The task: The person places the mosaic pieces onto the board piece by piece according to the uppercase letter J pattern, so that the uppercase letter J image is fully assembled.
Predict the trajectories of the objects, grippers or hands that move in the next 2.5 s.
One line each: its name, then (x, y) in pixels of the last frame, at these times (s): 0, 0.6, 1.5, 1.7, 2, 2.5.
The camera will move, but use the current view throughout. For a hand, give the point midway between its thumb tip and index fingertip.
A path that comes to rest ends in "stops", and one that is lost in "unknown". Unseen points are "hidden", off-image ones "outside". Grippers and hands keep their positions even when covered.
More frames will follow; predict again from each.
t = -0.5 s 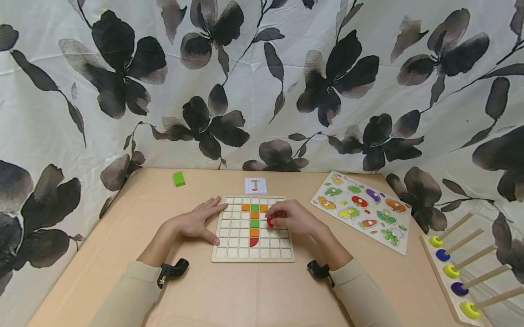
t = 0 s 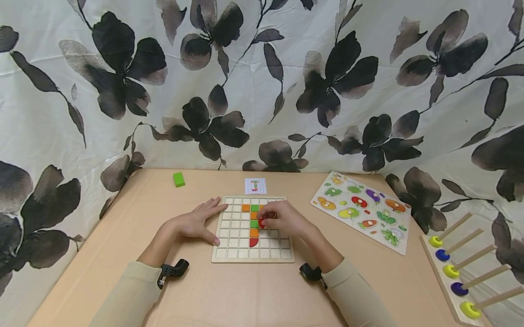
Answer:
red quarter-circle mosaic piece: (261, 223) (249, 232) (245, 240) (245, 242) (245, 242) hidden
right hand: (257, 222) (244, 232) (241, 241) stops

